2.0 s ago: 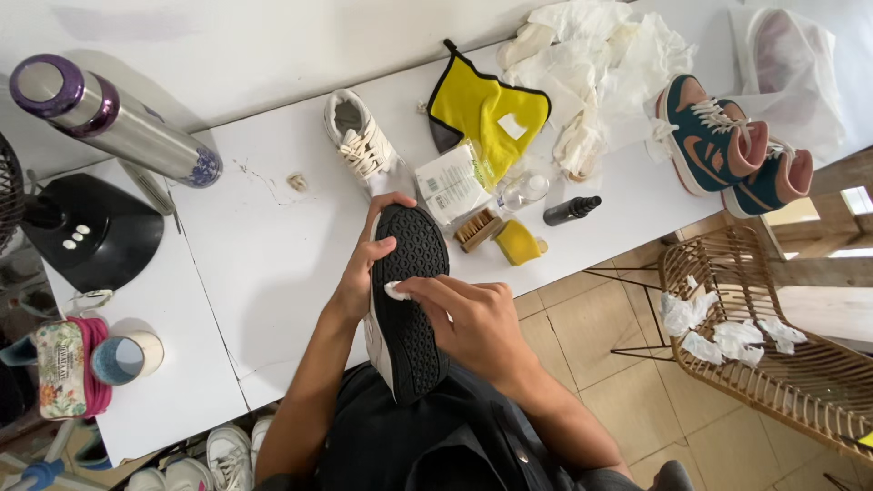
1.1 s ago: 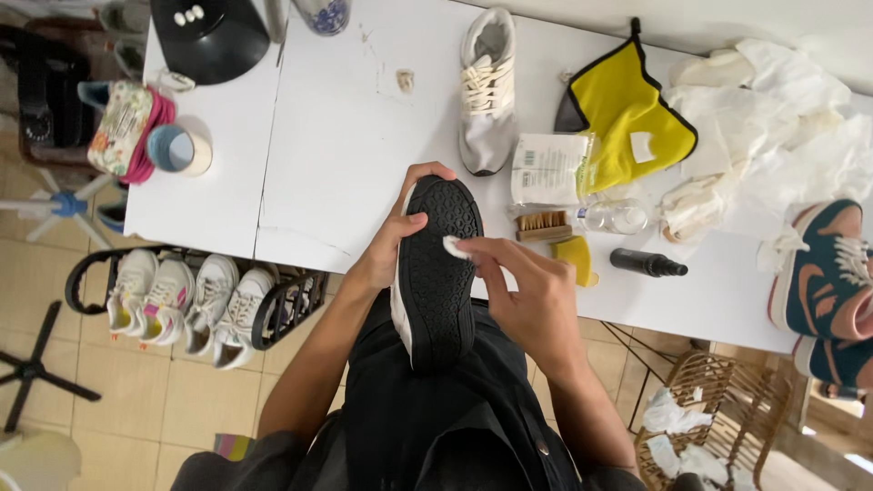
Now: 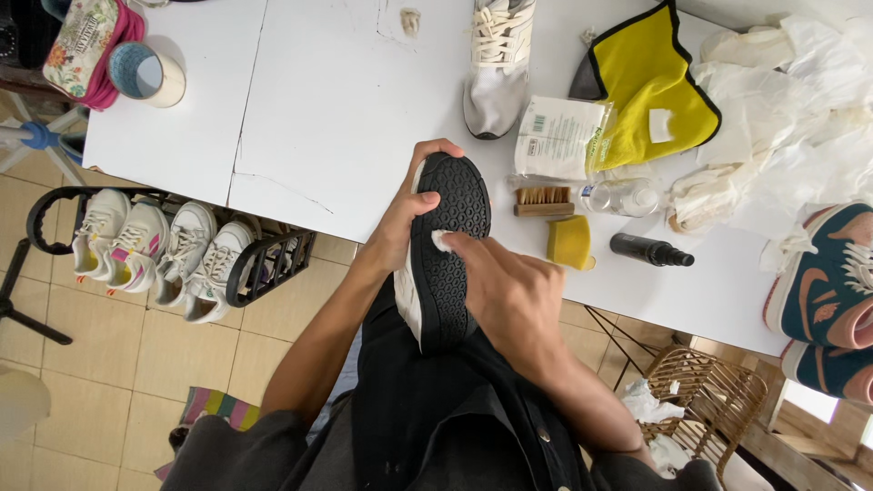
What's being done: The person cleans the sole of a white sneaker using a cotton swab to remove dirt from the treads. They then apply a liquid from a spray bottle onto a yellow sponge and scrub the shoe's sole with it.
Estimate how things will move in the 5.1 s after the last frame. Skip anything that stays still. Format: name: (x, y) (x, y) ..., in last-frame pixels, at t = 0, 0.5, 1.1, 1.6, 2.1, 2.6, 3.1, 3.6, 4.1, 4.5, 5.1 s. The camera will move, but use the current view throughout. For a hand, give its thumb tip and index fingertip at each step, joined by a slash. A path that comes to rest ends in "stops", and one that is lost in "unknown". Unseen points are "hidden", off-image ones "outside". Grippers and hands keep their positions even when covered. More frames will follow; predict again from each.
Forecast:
white sneaker with black sole: (442, 251) (445, 245) (445, 247) (434, 242) (422, 244) (416, 239) (426, 243) (433, 240) (447, 252) (452, 243) (449, 238)
small white cotton swab: (441, 240) (488, 212) (471, 215) (467, 217) (462, 206) (487, 196) (452, 201) (459, 209) (470, 219) (487, 206) (476, 206)
left hand: (432, 197)/(451, 153) (424, 189)/(452, 148) (436, 210)/(461, 160) (422, 211)/(450, 167) (403, 216)/(431, 168) (399, 205)/(427, 161) (417, 217)/(445, 172) (417, 200)/(436, 160) (438, 217)/(459, 177) (439, 212)/(466, 165) (426, 206)/(455, 156)
right hand: (473, 246)/(447, 242) (507, 218)/(489, 210) (500, 223)/(474, 216) (488, 221)/(471, 217) (485, 206)/(466, 202) (508, 199)/(488, 192) (473, 205)/(454, 200) (479, 209)/(460, 205) (493, 219)/(477, 221) (505, 212)/(492, 199) (499, 211)/(482, 204)

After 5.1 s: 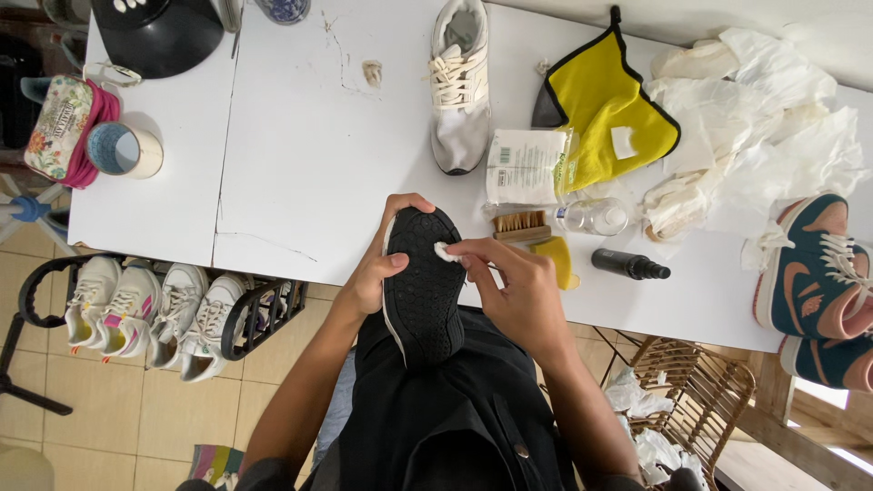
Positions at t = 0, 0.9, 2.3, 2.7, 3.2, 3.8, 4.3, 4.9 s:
white sneaker with black sole: (423, 284) (414, 259) (385, 236) (388, 228) (375, 225) (351, 215) (346, 206) (344, 199)
small white cotton swab: (443, 251) (448, 243) (424, 220) (426, 212) (416, 208) (403, 200) (393, 195) (394, 193)
left hand: (396, 256)/(420, 203) (399, 241)/(433, 175) (362, 189)/(420, 132) (368, 180)/(422, 124) (354, 172)/(411, 117) (329, 164)/(383, 108) (323, 155)/(382, 102) (322, 143)/(382, 102)
right hand: (467, 253)/(449, 250) (474, 246)/(456, 238) (440, 226)/(428, 218) (442, 219)/(430, 211) (433, 216)/(423, 208) (419, 206)/(407, 196) (409, 203)/(399, 193) (410, 199)/(396, 189)

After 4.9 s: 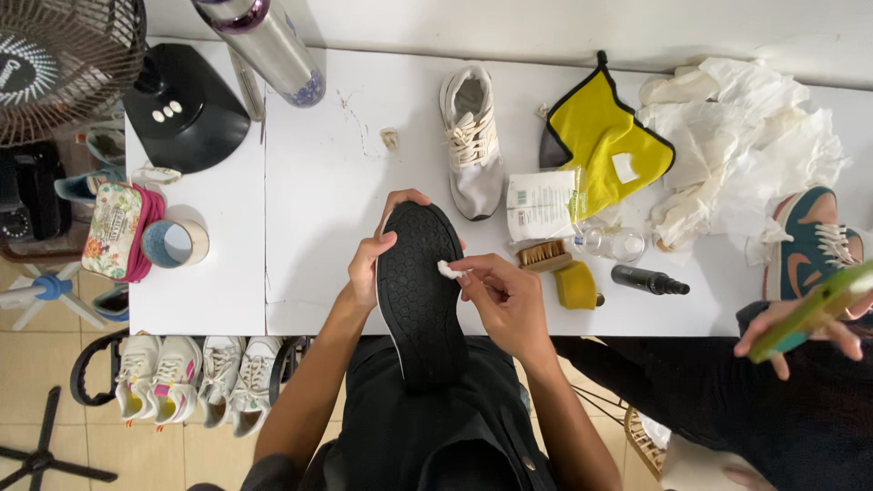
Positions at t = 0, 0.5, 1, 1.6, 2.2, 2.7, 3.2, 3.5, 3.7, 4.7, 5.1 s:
white sneaker with black sole: (420, 293) (429, 294) (434, 296) (434, 295) (448, 295) (444, 298) (449, 302) (446, 295) (448, 295) (448, 301) (446, 302)
small white cotton swab: (449, 270) (467, 256) (455, 253) (455, 251) (470, 251) (466, 253) (475, 260) (470, 253) (471, 250) (472, 256) (471, 260)
left hand: (398, 252)/(437, 204) (405, 246)/(441, 205) (411, 244)/(440, 207) (408, 241)/(436, 206) (428, 242)/(455, 205) (423, 245)/(448, 208) (438, 252)/(464, 215) (426, 242)/(452, 205) stops
right hand: (463, 273)/(451, 266) (491, 259)/(471, 255) (479, 257)/(464, 255) (477, 256)/(463, 253) (495, 253)/(478, 251) (483, 260)/(470, 257) (495, 261)/(479, 262) (490, 257)/(474, 255) (492, 255)/(476, 251) (490, 260)/(476, 255) (489, 263)/(473, 259)

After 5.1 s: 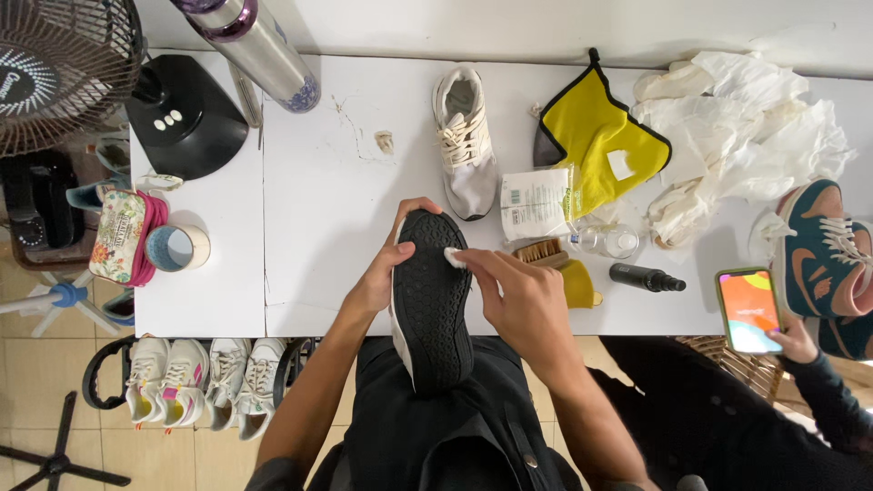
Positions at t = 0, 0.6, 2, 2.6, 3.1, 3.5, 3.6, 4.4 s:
white sneaker with black sole: (431, 299) (430, 298) (427, 304) (426, 295) (420, 288) (410, 288) stops
small white cotton swab: (454, 256) (453, 253) (455, 256) (447, 246) (450, 246) (490, 231) (493, 229) (478, 232)
left hand: (412, 243)/(439, 209) (416, 245)/(441, 210) (415, 266)/(449, 224) (415, 256)/(440, 215) (396, 246)/(427, 208) (386, 248)/(415, 208) (385, 248)/(414, 206) (387, 247)/(421, 207)
right hand: (472, 259)/(457, 255) (472, 258)/(457, 259) (477, 256)/(462, 257) (470, 247)/(451, 246) (470, 246)/(457, 246) (505, 240)/(491, 239) (512, 234)/(497, 232) (498, 240)/(481, 236)

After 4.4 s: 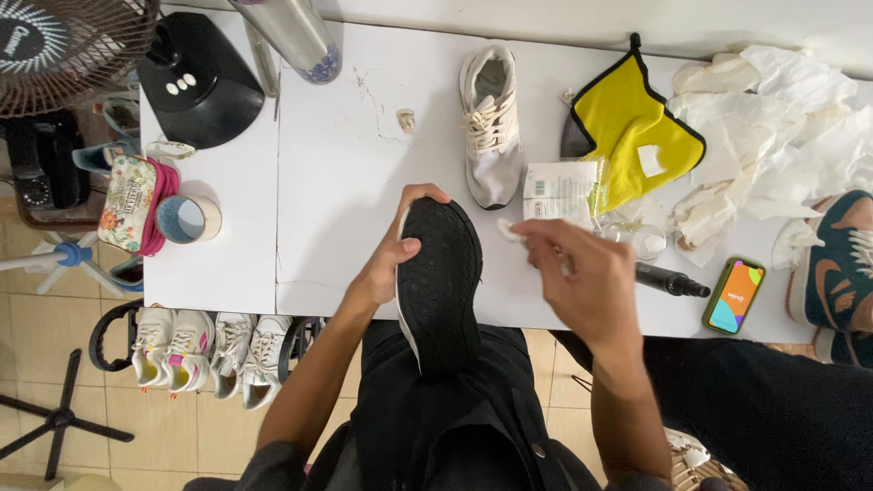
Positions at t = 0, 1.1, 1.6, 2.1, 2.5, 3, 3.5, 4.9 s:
white sneaker with black sole: (438, 285) (418, 292) (414, 289) (414, 287) (427, 286) (432, 285) (434, 282) (425, 283)
small white cotton swab: (509, 229) (450, 259) (416, 269) (433, 269) (437, 273) (450, 265) (430, 274) (427, 267)
left hand: (415, 242)/(449, 199) (406, 249)/(433, 207) (398, 245)/(423, 203) (395, 241)/(419, 196) (411, 241)/(438, 195) (415, 238)/(442, 195) (426, 230)/(443, 191) (416, 229)/(426, 188)
right hand: (529, 239)/(513, 235) (474, 265)/(456, 262) (443, 272)/(420, 264) (455, 269)/(436, 267) (458, 273)/(444, 271) (470, 267)/(454, 259) (459, 274)/(439, 273) (449, 268)/(429, 268)

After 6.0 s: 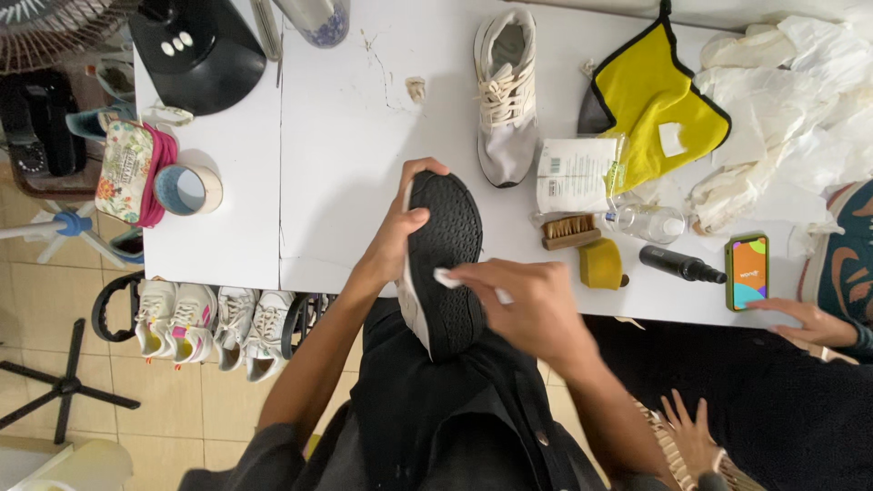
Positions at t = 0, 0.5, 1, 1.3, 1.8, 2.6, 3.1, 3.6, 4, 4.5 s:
small white cotton swab: (446, 277) (452, 245) (454, 237) (488, 222) (460, 241) (453, 226) (467, 218) (513, 206) (477, 228) (515, 216)
left hand: (434, 211)/(446, 170) (442, 223)/(450, 177) (428, 203)/(444, 162) (430, 211)/(448, 168) (438, 210)/(455, 165) (439, 200)/(448, 162) (436, 217)/(456, 175) (415, 220)/(441, 177) stops
right hand: (468, 271)/(449, 276) (488, 254)/(461, 251) (474, 239)/(454, 238) (516, 226)/(498, 227) (484, 242)/(462, 241) (480, 232)/(458, 228) (489, 219)/(473, 217) (534, 217)/(515, 209) (499, 230)/(488, 231) (539, 222)/(525, 219)

